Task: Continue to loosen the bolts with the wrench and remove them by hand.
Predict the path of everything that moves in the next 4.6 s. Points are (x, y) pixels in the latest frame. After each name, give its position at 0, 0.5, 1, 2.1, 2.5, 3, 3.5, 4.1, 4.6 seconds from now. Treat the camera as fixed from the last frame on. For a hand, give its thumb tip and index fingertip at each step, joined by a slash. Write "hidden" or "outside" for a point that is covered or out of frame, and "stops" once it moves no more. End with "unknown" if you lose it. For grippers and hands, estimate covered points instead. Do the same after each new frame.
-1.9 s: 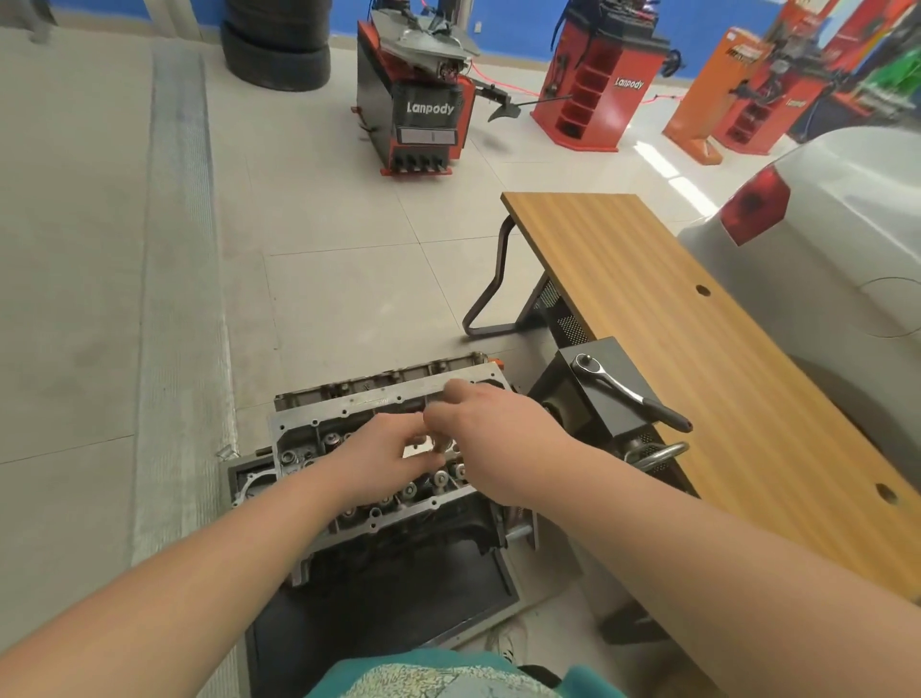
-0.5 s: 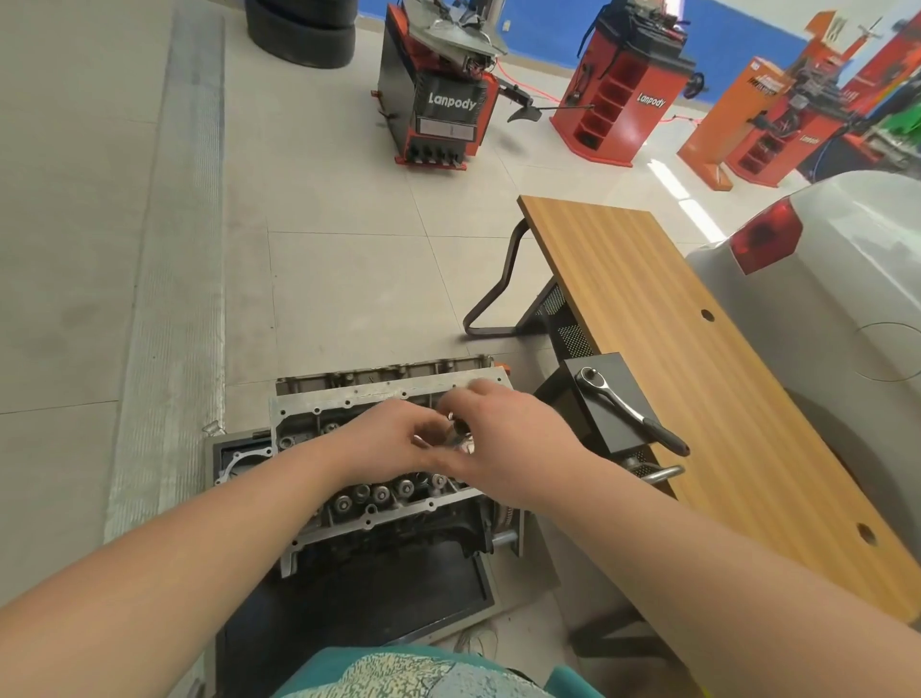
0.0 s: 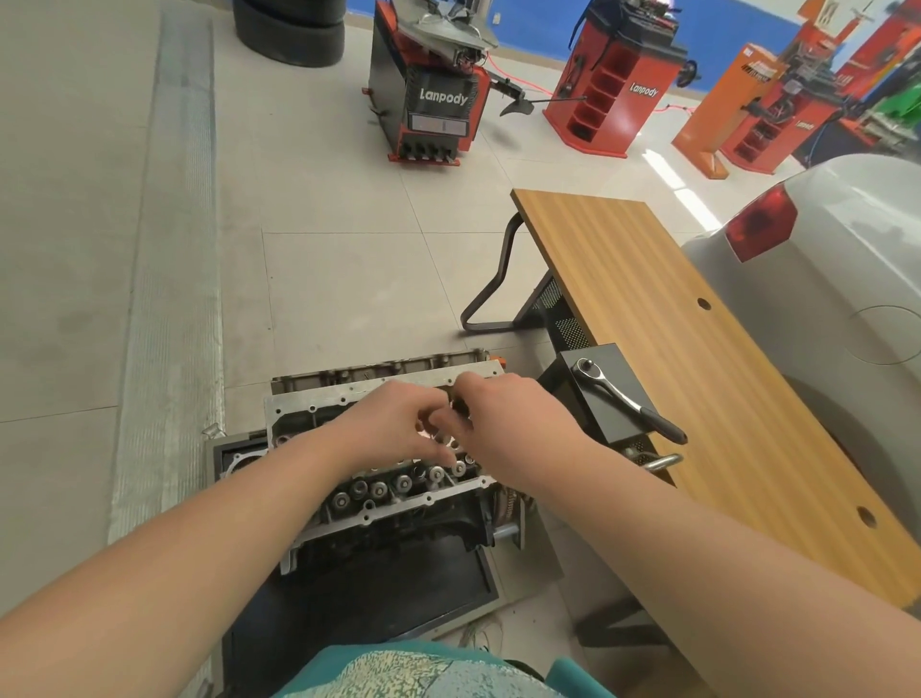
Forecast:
steel socket extension bar: (448, 420) (447, 435) (449, 437) (447, 431) (448, 429) (449, 432) (449, 431) (507, 432) (497, 435)
left hand: (456, 461)/(450, 435) (446, 457)/(462, 445) (449, 464)/(451, 449) (444, 452)/(447, 444) (450, 456)/(438, 444) (452, 470)/(449, 436) (423, 476)/(427, 450) (431, 474)/(425, 467) (417, 455)/(432, 441)
right hand: (440, 408)/(462, 408) (479, 441)/(449, 438) (438, 456)/(431, 441) (436, 442)/(422, 431) (432, 443)/(424, 417) (440, 420)/(451, 412) (449, 416)/(443, 404) (537, 407)/(532, 399) (498, 425)/(496, 408)

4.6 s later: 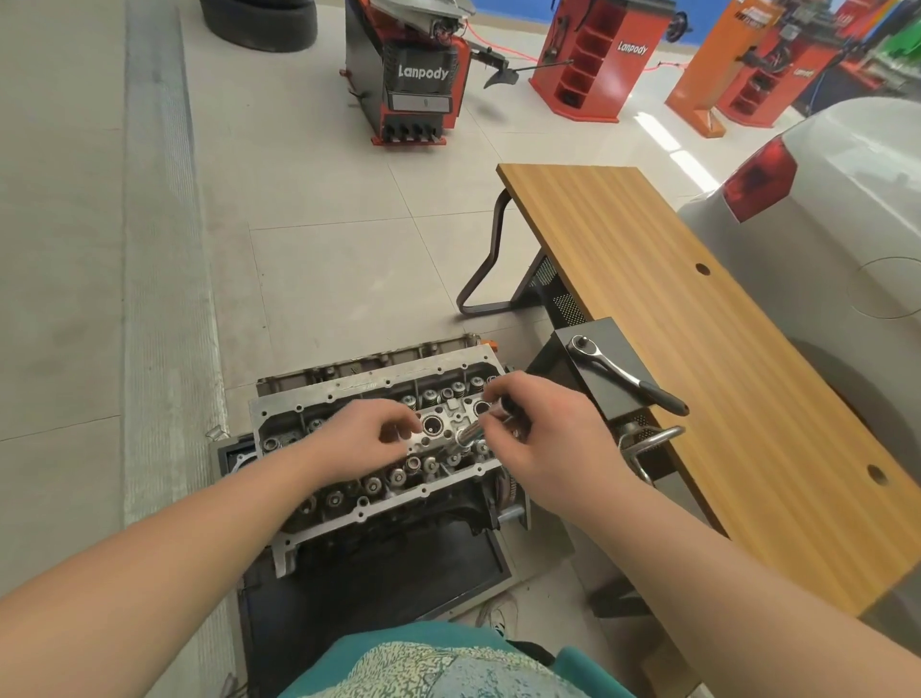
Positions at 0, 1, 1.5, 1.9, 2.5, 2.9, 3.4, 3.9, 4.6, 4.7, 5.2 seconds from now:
steel socket extension bar: (482, 425) (442, 403) (426, 423) (430, 418) (436, 409) (440, 422) (448, 431) (502, 402) (494, 415) (492, 410) (504, 407)
left hand: (409, 447)/(423, 432) (435, 435)/(446, 420) (433, 443)/(445, 427) (432, 436)/(445, 421) (439, 451)/(427, 433) (443, 460)/(439, 435) (421, 467)/(419, 458) (426, 471)/(431, 458) (456, 437)/(463, 416) (491, 433)/(508, 383) (506, 378)/(515, 403)
right hand: (483, 414)/(480, 397) (414, 402)/(434, 381) (430, 417)/(401, 397) (437, 406)/(425, 406) (406, 410)/(425, 379) (413, 414)/(434, 401) (452, 436)/(454, 397) (525, 390)/(519, 351) (505, 408)/(492, 379) (494, 410)/(478, 374) (603, 376)/(603, 350)

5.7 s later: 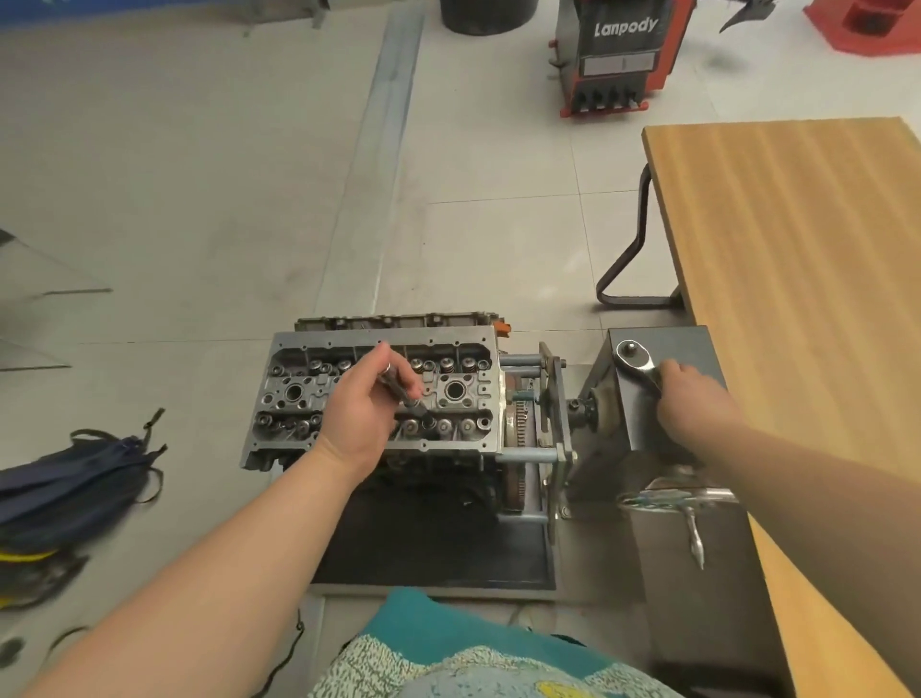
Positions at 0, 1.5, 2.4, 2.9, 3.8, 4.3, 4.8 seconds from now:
ratchet wrench with black and red handle: (679, 397) (492, 377) (505, 457) (505, 432) (495, 429) (499, 422) (510, 401)
left hand: (385, 349)/(410, 380) (417, 339)/(431, 393) (418, 336)/(427, 367) (419, 324)/(429, 347) (405, 352)/(426, 347) (400, 334)/(412, 343) (398, 331)/(414, 339)
right hand: (679, 396)/(670, 389) (382, 333)/(448, 385) (441, 500)/(454, 472) (546, 452)/(555, 444) (593, 415)/(566, 440) (608, 395)/(579, 423) (614, 359)/(592, 391)

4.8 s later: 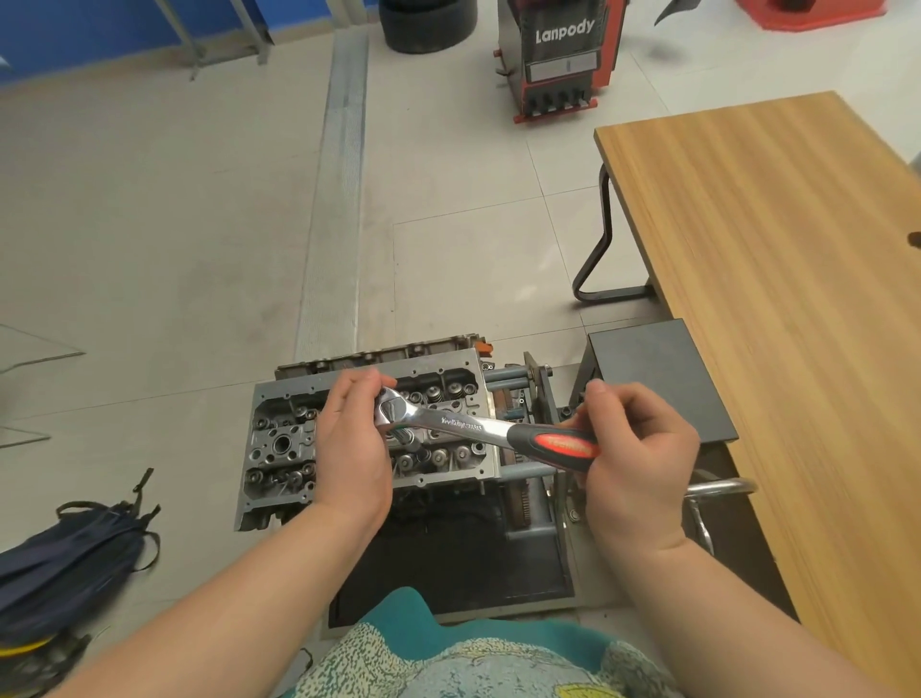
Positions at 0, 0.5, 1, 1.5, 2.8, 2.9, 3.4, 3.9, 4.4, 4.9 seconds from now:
ratchet wrench with black and red handle: (499, 432) (501, 402) (482, 353) (352, 318) (442, 473) (492, 451) (661, 378) (640, 377) (635, 395) (635, 395)
steel socket extension bar: (401, 435) (397, 432) (388, 424) hidden (381, 429) (381, 429) (377, 430) (379, 428) hidden hidden
left hand: (377, 376)/(394, 384) (374, 376)/(392, 382) (372, 377)/(400, 377) (377, 393)/(388, 379) (404, 443)/(396, 412) (404, 440)/(396, 413) (401, 437)/(395, 410) (399, 438)/(395, 408) (398, 436)/(400, 438) (408, 447)/(409, 435)
right hand: (594, 383)/(577, 417) (583, 335)/(576, 372) (550, 276)/(549, 298) (357, 217)/(366, 233) (350, 401)/(382, 436) (404, 358)/(426, 394) (656, 375)/(636, 350) (595, 362)/(602, 345) (371, 420)/(371, 417) (384, 422)/(374, 414)

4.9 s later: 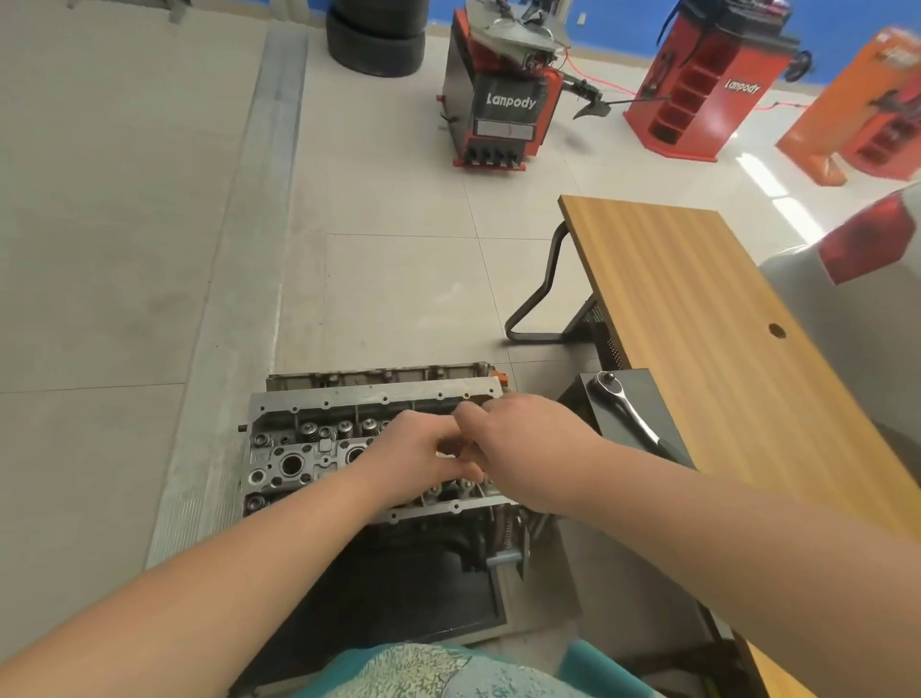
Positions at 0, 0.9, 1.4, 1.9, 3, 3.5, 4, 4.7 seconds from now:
left hand: (484, 470)/(485, 458) (477, 467)/(467, 450) (478, 470)/(487, 445) (471, 466)/(485, 455) (464, 476)/(481, 464) (480, 486)/(476, 458) (483, 475)/(481, 452) (483, 465)/(477, 437)
right hand: (477, 444)/(476, 434) (470, 440)/(477, 423) (487, 450)/(463, 433) (500, 455)/(461, 448) (505, 457)/(461, 452) (457, 445)/(470, 427) (490, 444)/(466, 444) (463, 430)/(490, 420)

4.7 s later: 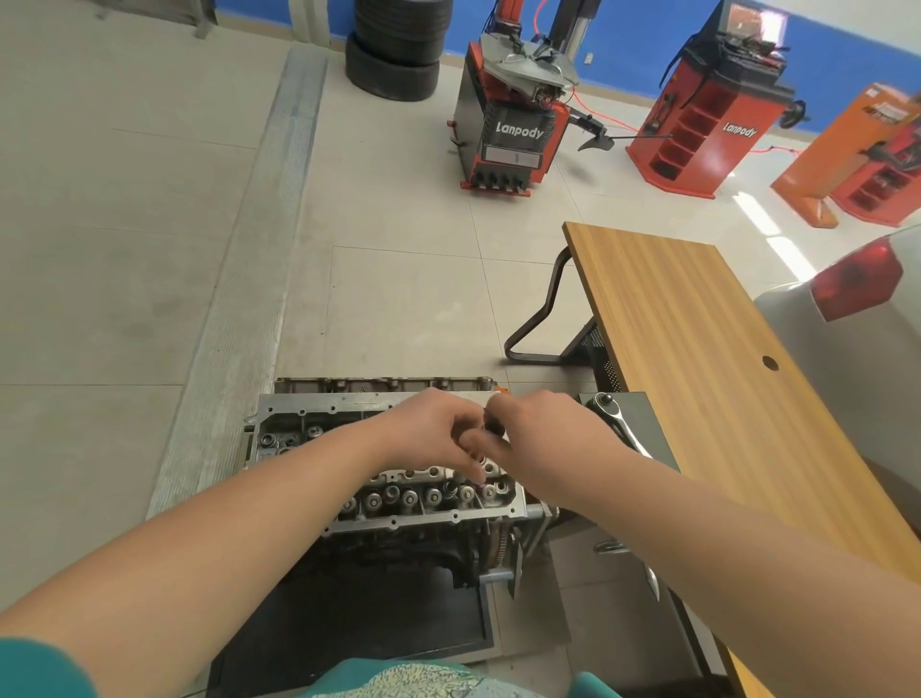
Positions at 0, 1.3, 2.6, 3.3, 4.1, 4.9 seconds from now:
ratchet wrench with black and red handle: (638, 445) (638, 445) (638, 445) (638, 445) (637, 454) (770, 609)
steel socket extension bar: hidden (471, 452) (526, 431) (595, 469) (663, 485) (780, 517)
left hand: (485, 474)/(481, 447) (477, 483)/(484, 462) (457, 488)/(459, 483) (581, 478)/(578, 486) (648, 496)/(657, 522) (783, 530)/(776, 547)
right hand: (470, 438)/(496, 430) (503, 456)/(467, 451) (535, 420)/(531, 415) (640, 448)/(628, 458) (654, 483)/(666, 472) (781, 636)/(780, 642)

